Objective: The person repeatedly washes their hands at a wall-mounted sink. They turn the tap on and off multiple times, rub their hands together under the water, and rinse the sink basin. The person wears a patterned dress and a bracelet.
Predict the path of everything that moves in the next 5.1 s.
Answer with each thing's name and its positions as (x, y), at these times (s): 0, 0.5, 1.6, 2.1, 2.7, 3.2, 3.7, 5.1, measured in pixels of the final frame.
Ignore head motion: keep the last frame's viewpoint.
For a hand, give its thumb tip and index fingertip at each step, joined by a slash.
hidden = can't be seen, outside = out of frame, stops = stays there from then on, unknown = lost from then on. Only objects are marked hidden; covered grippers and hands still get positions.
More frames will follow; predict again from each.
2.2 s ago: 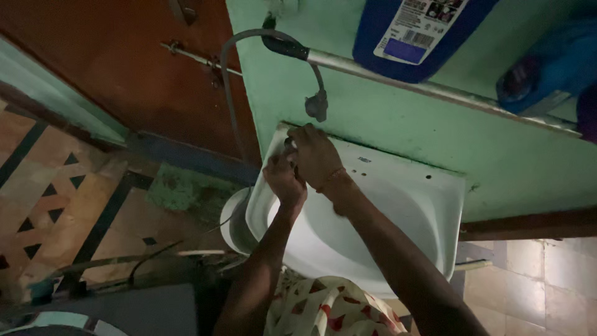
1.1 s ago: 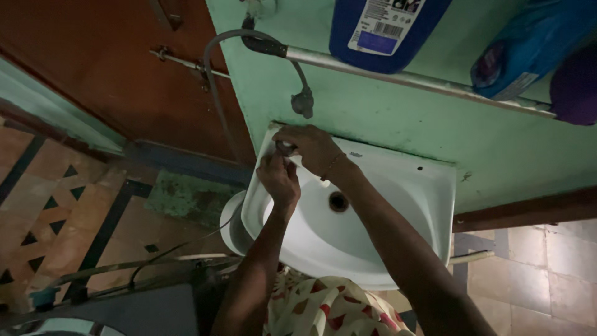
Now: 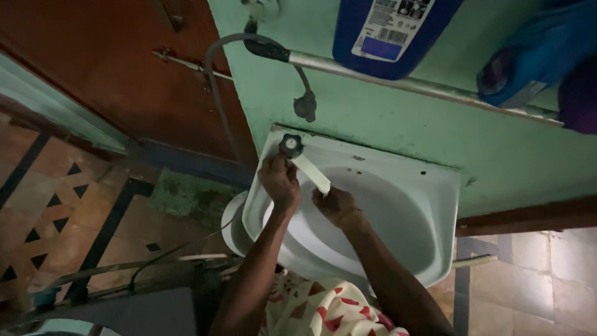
left hand: (291, 165)/(288, 157) (288, 166)/(284, 163) (291, 167)/(285, 159) (297, 173)/(271, 144) (303, 158)/(294, 146) (300, 154)/(293, 150) (302, 156)/(295, 142) (303, 155)/(297, 145)
right hand: (331, 186)/(322, 185) (341, 177)/(336, 180) (327, 191)/(319, 187) (337, 160)/(328, 168) (345, 145)/(334, 141) (329, 189)/(323, 183) (312, 139)/(304, 139) (404, 204)/(387, 174)

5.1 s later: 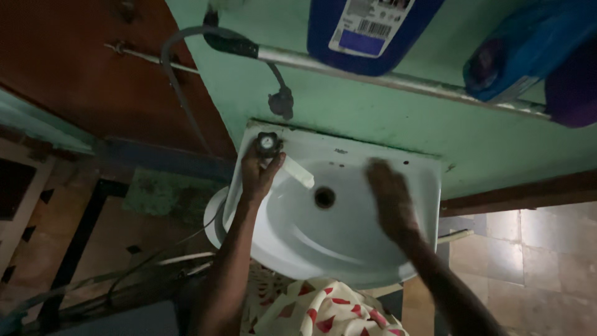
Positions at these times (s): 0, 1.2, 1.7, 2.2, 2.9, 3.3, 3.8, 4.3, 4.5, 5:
left hand: (282, 155)/(275, 145) (278, 232)/(270, 220) (314, 251)/(306, 240) (276, 228)/(262, 197) (270, 225)/(259, 199) (270, 224)/(259, 199) (271, 225)/(260, 199) stops
right hand: (387, 199)/(370, 169) (373, 275)/(356, 249) (325, 273)/(315, 244) (304, 241)/(287, 219) (287, 232)/(268, 213) (298, 208)/(283, 188) (293, 228)/(277, 206) (302, 213)/(290, 189) (293, 226)/(279, 204) (323, 212)/(318, 186)

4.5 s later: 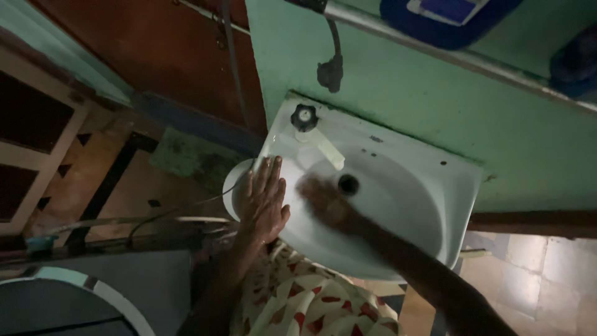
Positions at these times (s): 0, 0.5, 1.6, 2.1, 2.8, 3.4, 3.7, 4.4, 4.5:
left hand: (291, 207)/(282, 178) (291, 208)/(282, 177) (284, 206)/(275, 170) (299, 179)/(306, 141) (294, 169)/(307, 137) (292, 173)/(307, 137) (292, 169)/(310, 138) (294, 175)/(306, 137) (294, 176)/(306, 137)
right hand: (310, 211)/(299, 186) (343, 202)/(343, 174) (427, 245)/(447, 212) (350, 184)/(346, 159) (396, 171)/(374, 150) (394, 171)/(374, 151) (416, 195)/(410, 164) (407, 235)/(403, 218) (393, 253)/(396, 251)

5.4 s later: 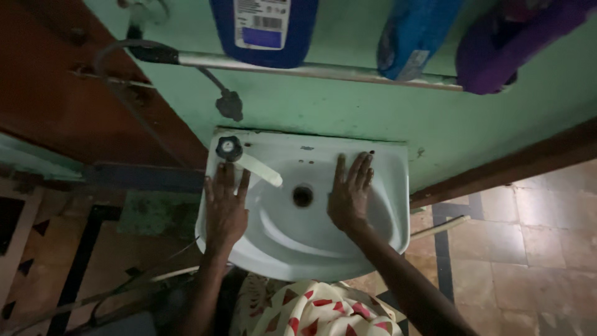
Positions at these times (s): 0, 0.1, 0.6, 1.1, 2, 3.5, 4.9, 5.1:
right hand: (332, 191)/(346, 155) (359, 194)/(366, 160) (357, 225)/(375, 189) (291, 177)/(278, 180) (269, 149)/(263, 143) (373, 181)/(370, 164) (245, 126)/(247, 132) (264, 135)/(261, 137)

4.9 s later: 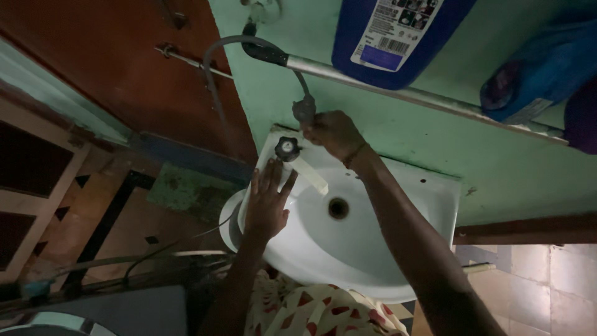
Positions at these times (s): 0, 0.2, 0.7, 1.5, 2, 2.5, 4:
left hand: (288, 211)/(294, 169) (288, 210)/(294, 169) (286, 209)/(292, 170) (284, 209)/(291, 170) (282, 207)/(291, 170) (283, 202)/(293, 171) (283, 201)/(287, 148)
right hand: (306, 130)/(305, 135) (322, 141)/(317, 143) (321, 188)/(312, 189) (319, 155)/(305, 142) (320, 155)/(300, 134) (326, 155)/(310, 135) (383, 215)/(380, 179)

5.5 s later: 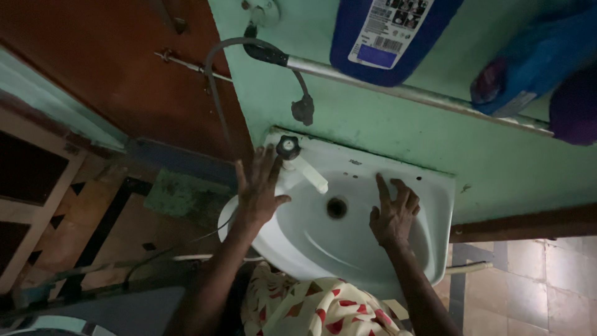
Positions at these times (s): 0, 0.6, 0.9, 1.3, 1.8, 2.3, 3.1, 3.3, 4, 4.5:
left hand: (290, 201)/(279, 156) (293, 208)/(277, 161) (288, 230)/(272, 184) (294, 210)/(279, 162) (272, 201)/(287, 172) (291, 179)/(301, 161) (277, 193)/(293, 167) (273, 198)/(294, 169) (295, 215)/(278, 173) (288, 252)/(262, 211)

